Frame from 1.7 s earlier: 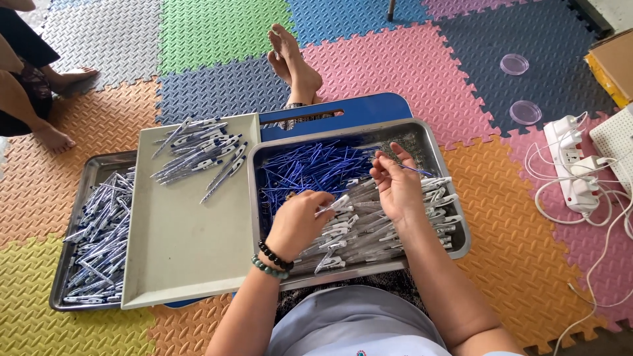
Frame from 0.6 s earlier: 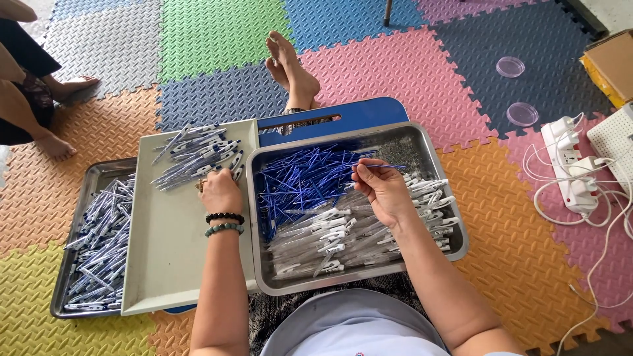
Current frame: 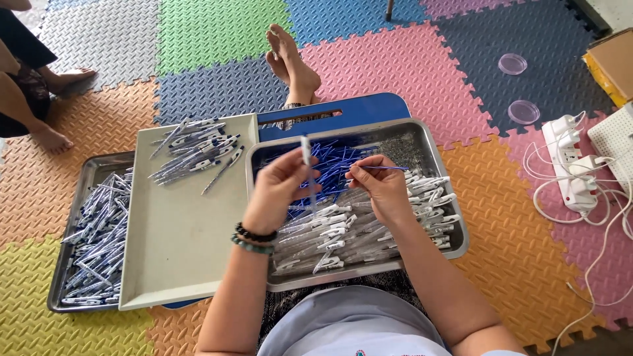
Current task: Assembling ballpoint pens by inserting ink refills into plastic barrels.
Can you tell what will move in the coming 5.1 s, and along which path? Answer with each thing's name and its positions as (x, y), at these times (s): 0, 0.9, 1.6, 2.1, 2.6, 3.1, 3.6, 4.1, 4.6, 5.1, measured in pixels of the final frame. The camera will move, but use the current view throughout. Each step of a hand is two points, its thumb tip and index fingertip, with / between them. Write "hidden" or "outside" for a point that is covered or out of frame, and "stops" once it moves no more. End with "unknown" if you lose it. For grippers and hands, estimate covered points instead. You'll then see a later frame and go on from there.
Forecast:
blue ink refill: (382, 168) (367, 185) (367, 192) (383, 176) (383, 175) (394, 170) (373, 178) (399, 171) (399, 172) (393, 170)
clear pen with white clip: (309, 170) (330, 187) (331, 188) (334, 199) (334, 201) (327, 210) (316, 202) (296, 206) (313, 210) (300, 204)
left hand: (306, 168)/(307, 149) (331, 183)/(332, 166) (331, 184)/(331, 167) (337, 197)/(343, 179) (335, 201)/(342, 184) (330, 201)/(338, 181) (323, 188)/(335, 184) (313, 187)/(320, 187) (329, 185)/(333, 195) (314, 176)/(320, 186)
right hand: (352, 167)/(358, 166) (335, 182)/(346, 181) (334, 183)/(344, 184) (351, 164)/(347, 168) (355, 165)/(348, 167) (366, 158)/(358, 156) (344, 176)/(331, 180) (371, 157)/(369, 154) (366, 157)/(368, 155) (366, 159)/(363, 151)

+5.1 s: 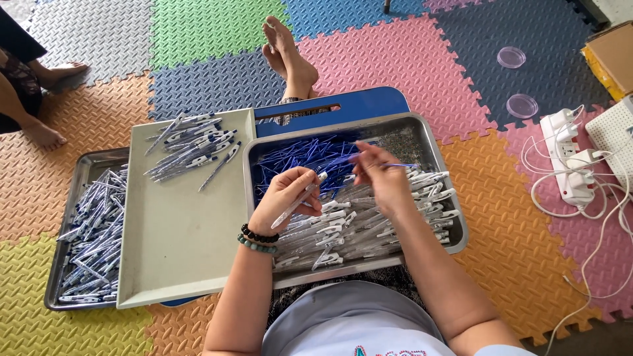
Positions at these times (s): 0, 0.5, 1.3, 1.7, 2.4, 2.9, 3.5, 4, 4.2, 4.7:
blue ink refill: (393, 165) (375, 177) (408, 162) (406, 150) (363, 141) (356, 156) (352, 161) (363, 149) (367, 146) (368, 146)
clear pen with white clip: (300, 200) (314, 205) (277, 205) stops
clear pen with white clip: (220, 166) (220, 166) (220, 166) (225, 155) (297, 154) (325, 176) (325, 178) (324, 180) (331, 186) (334, 195)
left hand: (313, 171)/(319, 181) (329, 185)/(334, 192) (255, 163)/(259, 152) (228, 164)/(224, 152) (300, 157)/(296, 138) (327, 177)/(323, 153) (328, 176)/(323, 154) (327, 178)/(322, 156) (334, 187)/(333, 164) (337, 198)/(341, 176)
right hand: (365, 154)/(362, 145) (336, 179)/(334, 176) (376, 142)/(393, 131) (373, 133)/(387, 122) (340, 153)/(345, 150) (330, 163)/(336, 160) (329, 165)/(336, 164) (338, 158)/(339, 156) (344, 149)/(339, 151) (346, 149)/(341, 155)

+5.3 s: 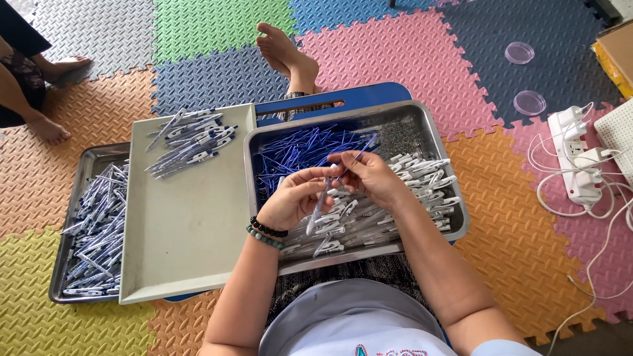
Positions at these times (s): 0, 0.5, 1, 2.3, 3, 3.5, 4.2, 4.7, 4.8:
blue ink refill: (360, 155) (364, 150) (398, 139) (351, 169) (384, 150) (365, 166) (358, 160) (372, 157) (369, 157)
clear pen with white clip: (320, 201) (307, 197) (299, 193) (301, 182) (296, 196) stops
clear pen with white clip: hidden hidden hidden hidden hidden hidden (201, 168) (247, 163) (275, 173)
left hand: (325, 185)/(336, 169) (317, 178)/(327, 171) (311, 168)/(323, 174) (305, 184)/(309, 172) (200, 168)/(199, 157) (210, 172)/(207, 153) (219, 164)/(216, 159) (223, 137)/(225, 122) (258, 142)/(257, 120)
right hand: (343, 152)/(332, 158) (349, 149)/(345, 158) (384, 129)/(373, 137) (336, 172)/(337, 171) (371, 143)/(372, 132) (356, 164)/(358, 161) (341, 158)/(343, 158) (347, 153)/(347, 151) (345, 156)/(346, 153)

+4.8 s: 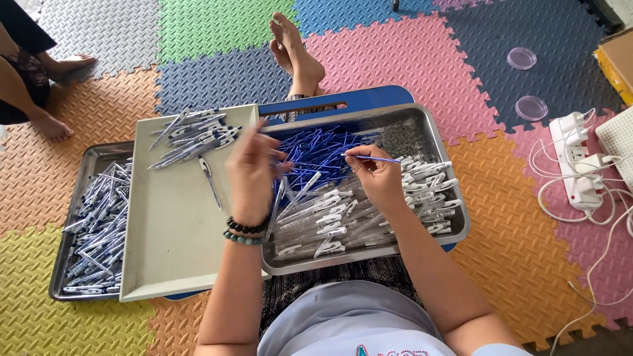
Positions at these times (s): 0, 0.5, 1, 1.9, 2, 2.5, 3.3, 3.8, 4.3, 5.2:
blue ink refill: (372, 158) (362, 165) (359, 170) (375, 155) (370, 153) (373, 157) (373, 156) (359, 161) (366, 156) (390, 144)
clear pen with white clip: (279, 173) (327, 183) (328, 184) (331, 190) (334, 192) (335, 198) (324, 209) (316, 202) (298, 200) (306, 206)
left hand: (262, 142)/(262, 120) (331, 186)/(319, 148) (332, 185)/(319, 149) (337, 191)/(329, 157) (340, 196)/(336, 161) (340, 202)/(341, 169) (330, 196)/(337, 173) (325, 177)/(334, 171) (321, 175)/(328, 171) (323, 169)/(330, 178)
right hand: (348, 157)/(349, 154) (333, 170)/(338, 165) (330, 176)/(335, 170) (351, 164)/(352, 157) (349, 164)/(346, 154) (343, 161)/(345, 163) (347, 155)/(344, 144) (337, 168)/(334, 175) (342, 163)/(340, 169) (366, 142)/(361, 145)

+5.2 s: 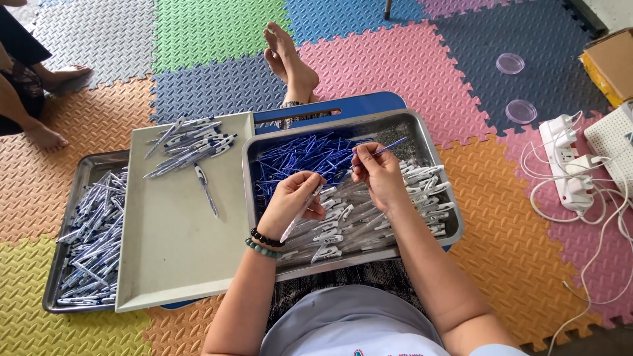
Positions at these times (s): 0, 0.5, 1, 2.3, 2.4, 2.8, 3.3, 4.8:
blue ink refill: (384, 148) (370, 154) (371, 155) (385, 146) (384, 148) (376, 152) (357, 164) (367, 160)
clear pen with white clip: (302, 211) (298, 210) (315, 208) (293, 203) (293, 203) (293, 203) hidden hidden
clear pen with white clip: (206, 190) (206, 190) (206, 190) (202, 180) (207, 181) (276, 166) (321, 178) (325, 184)
left hand: (318, 174)/(325, 182) (311, 170)/(321, 176) (327, 185)/(328, 171) (211, 184)/(197, 182) (209, 186)/(199, 180) (276, 162)/(273, 147) (323, 178)/(323, 160) (328, 184)/(330, 168)
right hand: (360, 146)/(356, 150) (346, 156)/(346, 144) (345, 157)/(345, 155) (359, 150)/(363, 149) (357, 151)/(361, 151) (348, 155)/(357, 152) (331, 171)/(338, 167) (340, 163)/(345, 161)

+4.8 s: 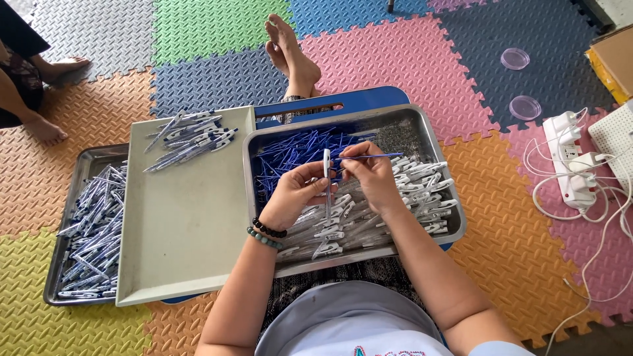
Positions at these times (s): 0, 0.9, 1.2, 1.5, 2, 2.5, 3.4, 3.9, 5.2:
blue ink refill: (370, 156) (371, 159) (371, 158) (371, 159) (378, 160) (376, 160) (383, 156) (385, 155) (374, 161)
clear pen with white clip: (327, 180) (330, 194) (329, 195) (328, 195) (329, 198) (327, 196) (330, 199) (326, 200) (292, 194)
left hand: (330, 180)/(332, 164) (331, 195)/(337, 180) (329, 195)/(334, 180) (329, 195)/(335, 180) (330, 198)/(336, 181) (330, 197)/(335, 181) (331, 201)/(336, 184) (329, 200)/(334, 183) (307, 176)/(315, 175)
right hand: (343, 159)/(347, 156) (338, 156)/(339, 162) (339, 157)/(339, 162) (340, 157)/(340, 162) (340, 159)/(346, 168) (342, 160)/(345, 167) (342, 154)/(355, 167) (349, 152)/(349, 158) (339, 161)/(337, 165)

